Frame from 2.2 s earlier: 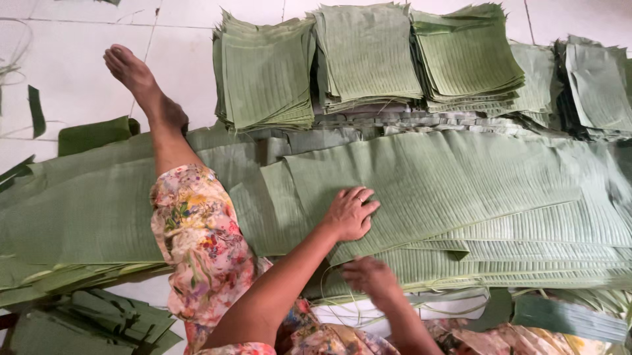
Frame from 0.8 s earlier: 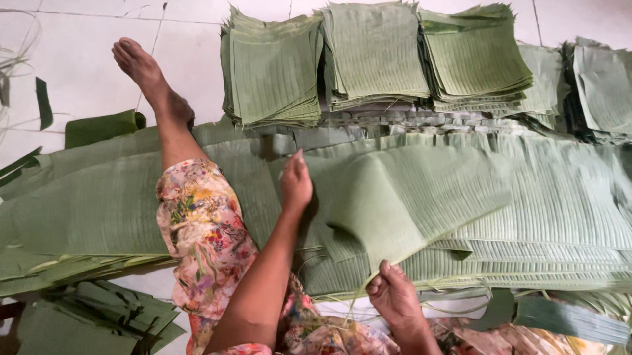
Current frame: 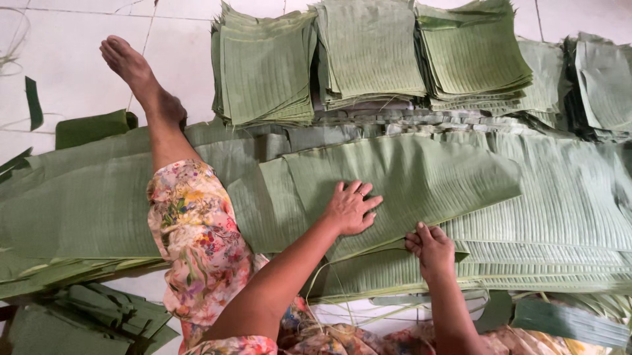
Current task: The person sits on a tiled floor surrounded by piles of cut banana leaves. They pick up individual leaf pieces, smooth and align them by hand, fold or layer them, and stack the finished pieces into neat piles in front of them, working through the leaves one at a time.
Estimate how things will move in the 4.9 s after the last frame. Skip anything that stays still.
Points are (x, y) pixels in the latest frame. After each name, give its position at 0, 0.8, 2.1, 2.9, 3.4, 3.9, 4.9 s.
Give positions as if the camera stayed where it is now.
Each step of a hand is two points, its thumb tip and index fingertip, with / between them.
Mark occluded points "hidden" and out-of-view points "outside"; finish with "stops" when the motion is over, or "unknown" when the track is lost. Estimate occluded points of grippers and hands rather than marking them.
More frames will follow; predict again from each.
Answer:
long tapered banana leaf: (405, 187) (472, 237) (481, 277) (334, 239) (20, 327) hidden hidden
left hand: (371, 216)/(378, 199) (360, 193)/(359, 181) (370, 218)/(375, 194) (308, 213)/(317, 209) (120, 20)/(92, 11) (139, 224)/(115, 201) (312, 207)/(302, 206)
right hand: (416, 233)/(413, 236) (432, 307)/(429, 293) (456, 296)/(444, 295) (387, 296)/(384, 291) (344, 281)/(355, 262) (397, 313)/(392, 289) (380, 230)/(389, 218)

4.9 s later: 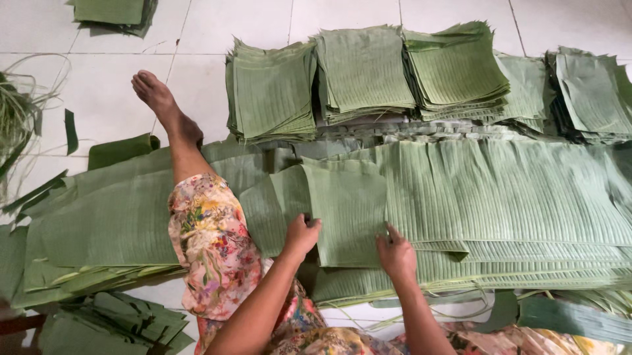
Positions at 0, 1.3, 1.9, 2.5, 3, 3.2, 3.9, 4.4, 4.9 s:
small bunch of banana leaf squares: (348, 213) (274, 82) (272, 91) stops
long ribbed banana leaf: (464, 192) (444, 197) (411, 197) (442, 203) (450, 192) (459, 210) (420, 203) (424, 200) (448, 200)
left hand: (319, 220)/(310, 219) (238, 105)/(233, 95) (334, 192)/(341, 177) (365, 233)/(370, 220) (361, 227)/(364, 212) (362, 225)/(363, 208) (370, 222)/(375, 201) (370, 225)/(379, 204) (387, 241)/(398, 230)
right hand: (386, 240)/(394, 228) (392, 261)/(387, 255) (460, 241)/(456, 245) (408, 254)/(406, 257) (396, 253)/(391, 252) (409, 277)/(400, 278) (340, 296)/(343, 307) (453, 316)/(460, 302) (434, 263)/(430, 267)

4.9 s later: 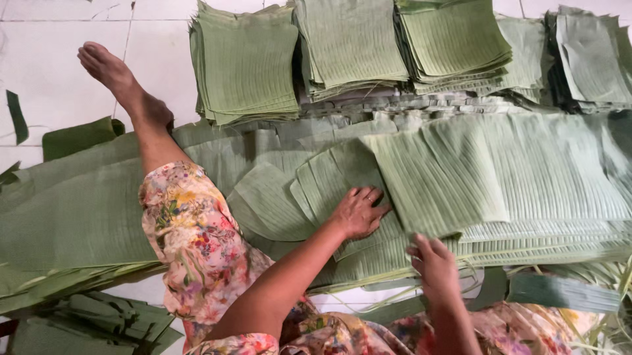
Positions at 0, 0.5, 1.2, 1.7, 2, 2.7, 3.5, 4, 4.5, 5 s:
long ribbed banana leaf: (439, 177) (446, 191) (422, 178) (422, 176) (468, 180) (389, 186) (387, 180) (446, 194) (364, 187) (381, 183)
bundle of banana leaf squares: (336, 187) (335, 222) (339, 208) (342, 197) (344, 190) hidden hidden (341, 190) hidden hidden
thin leaf rib strips: hidden hidden hidden hidden hidden hidden (403, 246) (370, 267) (338, 288) (372, 286)
left hand: (377, 220)/(388, 209) (341, 143)/(328, 125) (361, 200)/(367, 178) (378, 218)/(387, 206) (388, 215)/(394, 197) (367, 196)/(374, 175) (383, 215)/(391, 205) (385, 215)/(387, 193) (351, 171)/(338, 145) (360, 200)/(362, 180)
right hand: (424, 241)/(420, 245) (383, 275)/(379, 278) (447, 308)/(450, 300) (422, 234)/(418, 241) (448, 274)/(457, 254) (345, 281)/(347, 287) (437, 232)/(433, 232) (456, 277)/(457, 260) (351, 270)/(344, 282) (419, 304)/(414, 297)

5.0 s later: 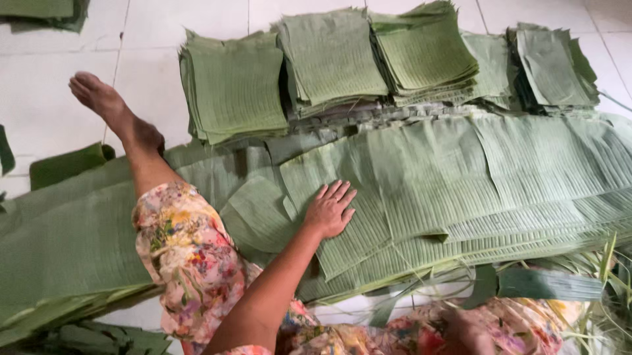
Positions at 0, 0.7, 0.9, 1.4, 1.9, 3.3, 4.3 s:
long ribbed banana leaf: (370, 192) (445, 191) (382, 194) (351, 197) (350, 196) hidden hidden
rounded banana leaf tip: (257, 212) (257, 212) (257, 212) (257, 212) (257, 212) (245, 208) (240, 208)
rectangular banana leaf section: (548, 163) (548, 163) (548, 163) (548, 163) (548, 163) (548, 163) (370, 188)
bundle of banana leaf squares: hidden (331, 208) hidden hidden hidden (301, 197) (301, 197)
thin leaf rib strips: (369, 294) (424, 286) (421, 279) (413, 262) (406, 247) (377, 302) hidden
left hand: (352, 210)/(352, 190) (368, 219)/(363, 193) (323, 178)/(310, 159) (358, 214)/(359, 190) (366, 220)/(374, 207) (235, 184)/(229, 179) (351, 209)/(353, 188)
right hand: (417, 309)/(412, 303) (432, 259)/(425, 260) (366, 274)/(361, 277) (375, 316)/(379, 306) (425, 232)/(420, 227) (368, 282)/(361, 280) (350, 302)/(355, 306)

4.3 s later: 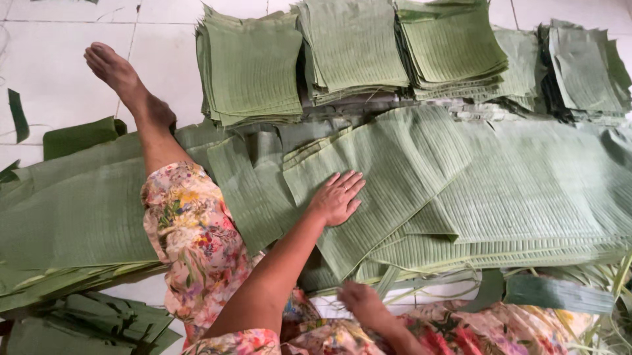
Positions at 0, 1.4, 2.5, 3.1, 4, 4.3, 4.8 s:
rounded banana leaf tip: (247, 195) (247, 195) (247, 195) (247, 195) (249, 191) (254, 193) (261, 178)
rectangular banana leaf section: (380, 182) (405, 228) (355, 196) (413, 227) hidden hidden hidden
bundle of banana leaf squares: (314, 163) (314, 163) (335, 191) (343, 200) stops
thin leaf rib strips: hidden hidden (405, 228) (426, 293) (380, 295) (377, 295) (375, 285)
left hand: (359, 202)/(362, 181) (362, 170)/(352, 143) (368, 207)/(375, 195) (373, 200)/(368, 178) (247, 187)/(222, 177) (256, 193)/(214, 177) (256, 204)/(244, 198)
right hand: (350, 295)/(355, 299) (395, 304)/(391, 294) (418, 220)/(419, 214) (419, 267)/(410, 267) (378, 295)/(374, 288) (375, 290)/(372, 283) (372, 281)/(367, 275)

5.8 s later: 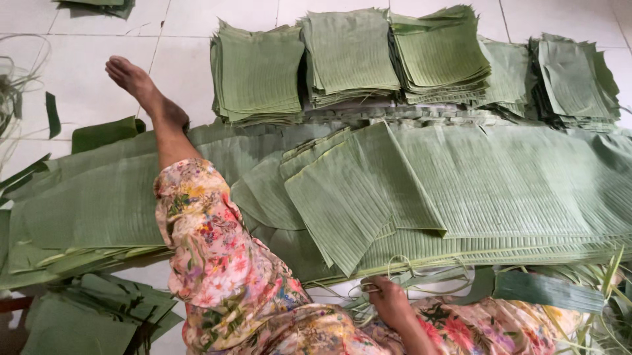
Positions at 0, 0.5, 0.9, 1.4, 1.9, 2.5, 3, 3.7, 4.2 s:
bundle of banana leaf squares: (338, 200) (338, 200) (342, 202) (339, 206) (386, 228) (352, 210) (314, 189) (186, 95) (186, 93)
left hand: (105, 51)/(89, 46) (252, 234)/(237, 205) (311, 235)/(298, 229) (323, 233)/(325, 230) (321, 231)/(321, 212) (317, 241)/(318, 240) (261, 230)/(263, 235) (160, 131)/(150, 138) (298, 228)/(285, 205)
right hand: (380, 298)/(376, 287) (429, 296)/(424, 283) (460, 248)/(450, 235) (373, 226)/(384, 228) (369, 241)/(370, 231) (368, 244)/(365, 235) (345, 258)/(348, 246) (357, 256)/(361, 248) (351, 239)/(356, 235)

